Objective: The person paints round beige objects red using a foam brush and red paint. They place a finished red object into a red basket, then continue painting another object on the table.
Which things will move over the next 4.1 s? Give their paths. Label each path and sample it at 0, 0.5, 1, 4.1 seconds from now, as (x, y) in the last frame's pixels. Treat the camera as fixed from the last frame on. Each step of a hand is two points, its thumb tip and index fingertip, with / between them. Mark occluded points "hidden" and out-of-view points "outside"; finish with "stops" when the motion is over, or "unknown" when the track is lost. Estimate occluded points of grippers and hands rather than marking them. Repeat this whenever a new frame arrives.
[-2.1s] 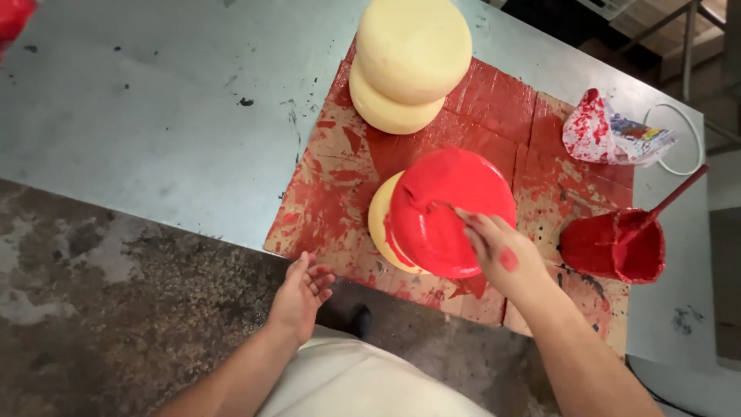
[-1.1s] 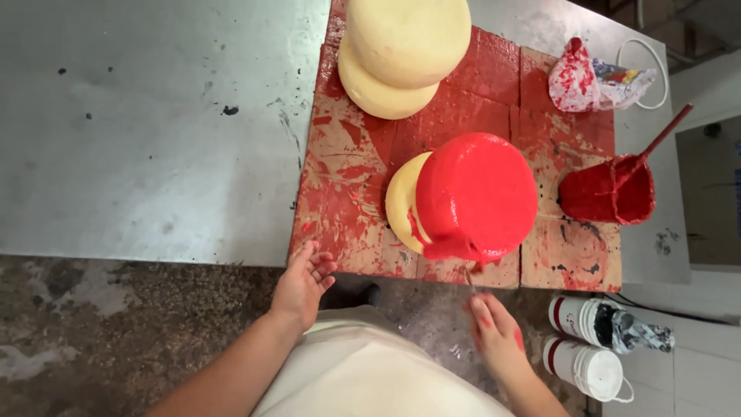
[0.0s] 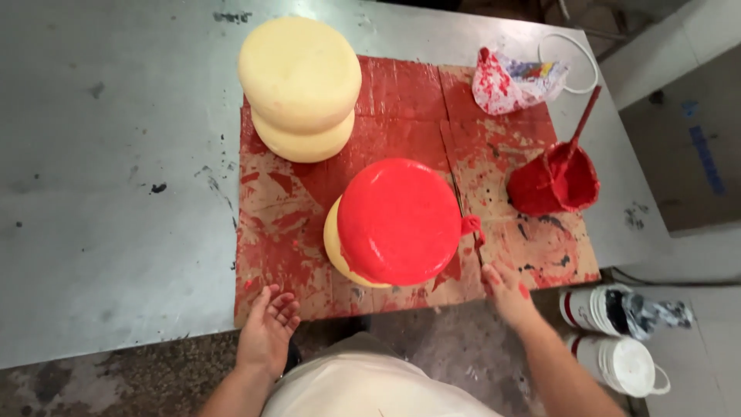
small red foam paint roller: (472, 232) (356, 176) (397, 228) hidden
left hand: (265, 289)/(276, 288) (275, 306)/(285, 301) (281, 297)/(290, 290) outside
right hand: (486, 266)/(490, 285) (397, 168)/(398, 158) (440, 229)/(449, 219) unknown

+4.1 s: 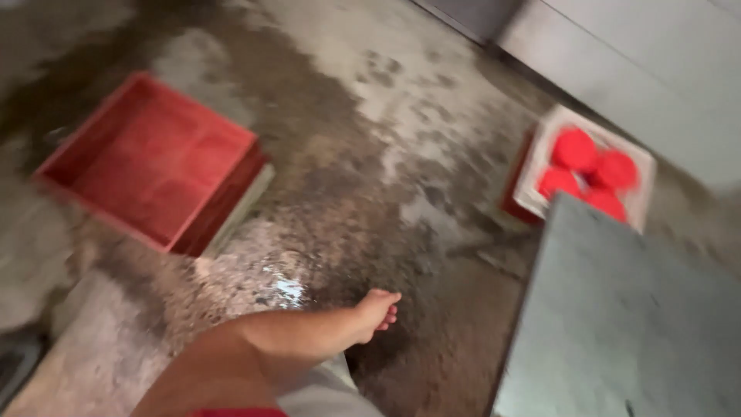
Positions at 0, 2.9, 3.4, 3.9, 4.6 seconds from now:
red perforated plastic crate: (148, 162) outside outside (666, 163) (635, 170)
left hand: (399, 294)/(397, 301) (658, 60)/(661, 62) (639, 140)/(645, 142) (581, 139)/(574, 147) (561, 138)/(555, 148)

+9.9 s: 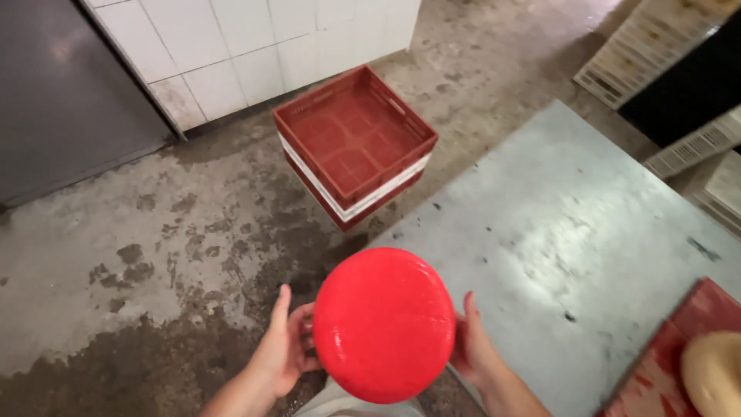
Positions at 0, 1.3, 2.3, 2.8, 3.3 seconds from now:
red-painted cheese wheel: (383, 324) (342, 134) (347, 161) stops
left hand: (284, 285)/(326, 307) (314, 104)/(324, 119) (339, 134)/(343, 148) (343, 135)/(344, 146) (347, 131)/(347, 145)
right hand: (472, 297)/(422, 310) (386, 131)/(364, 139) (378, 164)/(363, 167) (378, 165)/(367, 172) (371, 197)/(354, 203)

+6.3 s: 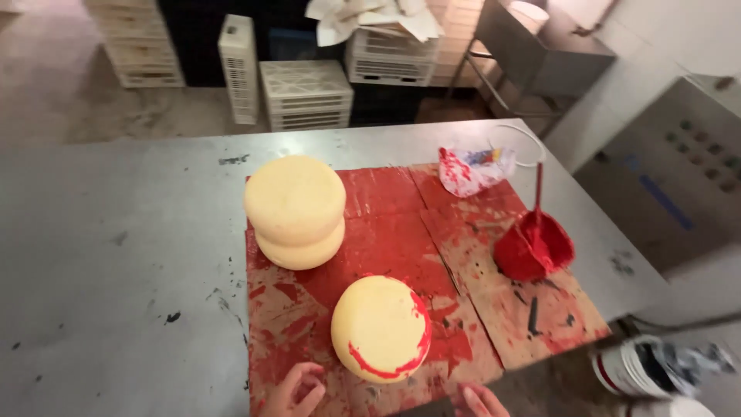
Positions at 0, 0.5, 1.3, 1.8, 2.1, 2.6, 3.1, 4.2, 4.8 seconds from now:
small red foam paint roller: (535, 295) (535, 295) (535, 295) (535, 295) (535, 295) (535, 295) (535, 295) (532, 277) (561, 251)
beige cheese wheel: (295, 199) (295, 199) (312, 209) (391, 306) (395, 314) (407, 313) (392, 313) (385, 316) (385, 316)
left hand: (323, 385)/(321, 372) (263, 302)/(244, 285) (284, 194)/(272, 194) (357, 311)/(334, 309) (368, 325)/(348, 315) (381, 327)/(347, 303) (386, 338)/(335, 318) (424, 301)/(410, 281) (432, 307)/(414, 288)
right hand: (468, 392)/(459, 386) (369, 266)/(364, 257) (349, 196)/(343, 198) (428, 270)/(423, 271) (425, 278)/(425, 263) (459, 319)/(458, 291) (426, 288)/(427, 265) (540, 300)/(537, 312) (592, 262)/(590, 262)

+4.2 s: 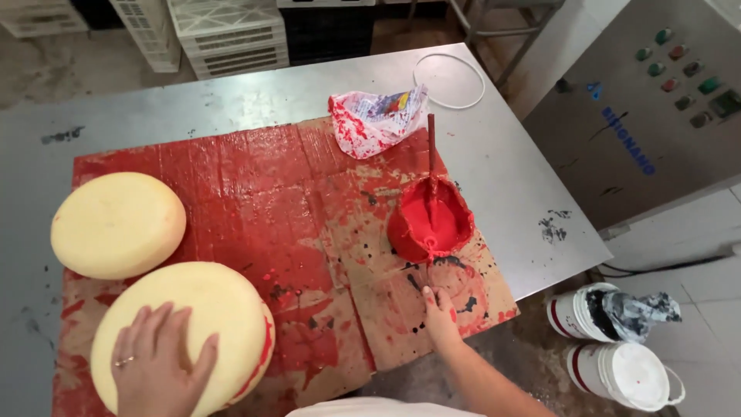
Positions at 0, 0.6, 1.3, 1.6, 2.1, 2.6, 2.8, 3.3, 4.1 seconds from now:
small red foam paint roller: (428, 257) (444, 233) (435, 232) (433, 230) (440, 218) (449, 224) (447, 223) (436, 231) (434, 219)
left hand: (209, 334)/(185, 312) (211, 346)/(188, 321) stops
right hand: (427, 288)/(425, 300) (469, 251)/(470, 249) (446, 211)/(449, 217) (436, 209)/(440, 211) (470, 233)/(468, 232) (477, 250)/(476, 244) (478, 248)/(477, 241) (441, 216)/(448, 221) (466, 215)/(464, 223)

